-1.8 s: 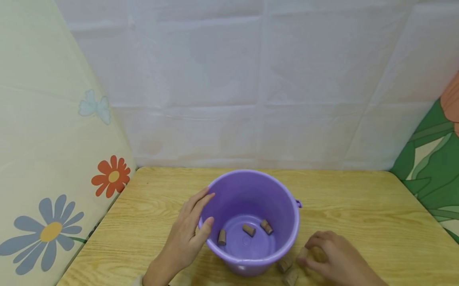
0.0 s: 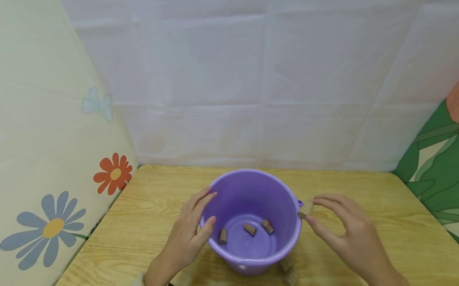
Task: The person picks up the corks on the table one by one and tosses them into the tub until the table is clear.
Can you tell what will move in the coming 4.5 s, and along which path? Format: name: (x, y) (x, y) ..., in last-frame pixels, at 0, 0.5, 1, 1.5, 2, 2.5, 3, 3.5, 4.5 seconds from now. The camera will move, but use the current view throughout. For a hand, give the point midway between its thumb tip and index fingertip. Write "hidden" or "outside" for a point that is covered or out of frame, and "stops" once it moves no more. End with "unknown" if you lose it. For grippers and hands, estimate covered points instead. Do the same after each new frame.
tan cork: (306, 209) (285, 213) (268, 219) (268, 221) (261, 256) stops
right hand: (315, 214) (290, 218) (272, 224) (272, 227) (273, 225) (294, 223) (311, 224) (314, 228) (297, 243)

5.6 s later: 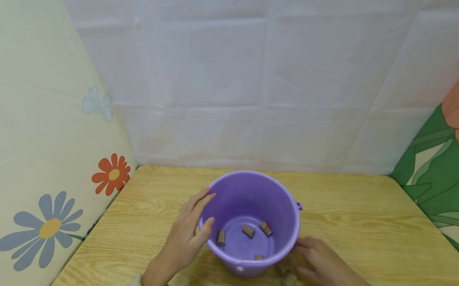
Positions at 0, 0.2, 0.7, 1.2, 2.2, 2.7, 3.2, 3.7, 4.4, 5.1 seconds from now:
tan cork: (283, 267) (283, 267) (283, 267) (284, 266) (297, 246) (308, 224) (312, 212) (300, 211) (270, 224) (273, 229)
right hand: (288, 263) (288, 265) (285, 264) (286, 264) (304, 249) (318, 230) (326, 217) (316, 217) (281, 229) (278, 229)

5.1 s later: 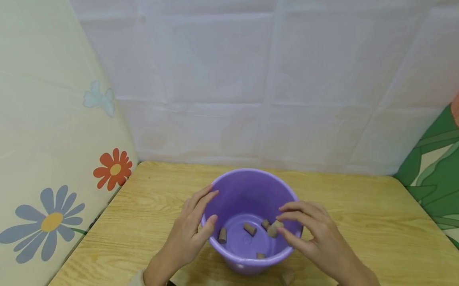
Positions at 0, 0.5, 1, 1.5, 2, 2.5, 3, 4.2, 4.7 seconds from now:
tan cork: (275, 229) (276, 235) (269, 246) stops
right hand: (280, 229) (279, 229) (283, 229) (296, 230) (309, 232) (312, 240) (305, 247) (292, 271) (293, 279)

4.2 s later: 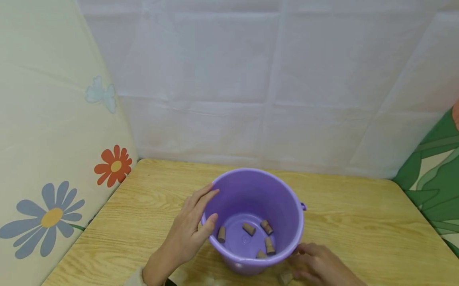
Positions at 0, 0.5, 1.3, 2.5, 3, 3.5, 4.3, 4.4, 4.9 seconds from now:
tan cork: (286, 277) (286, 277) (292, 269) (319, 221) (317, 214) (294, 217) (270, 220) (271, 221) (262, 243)
right hand: (291, 270) (291, 278) (299, 271) (330, 228) (330, 222) (307, 223) (280, 225) stops

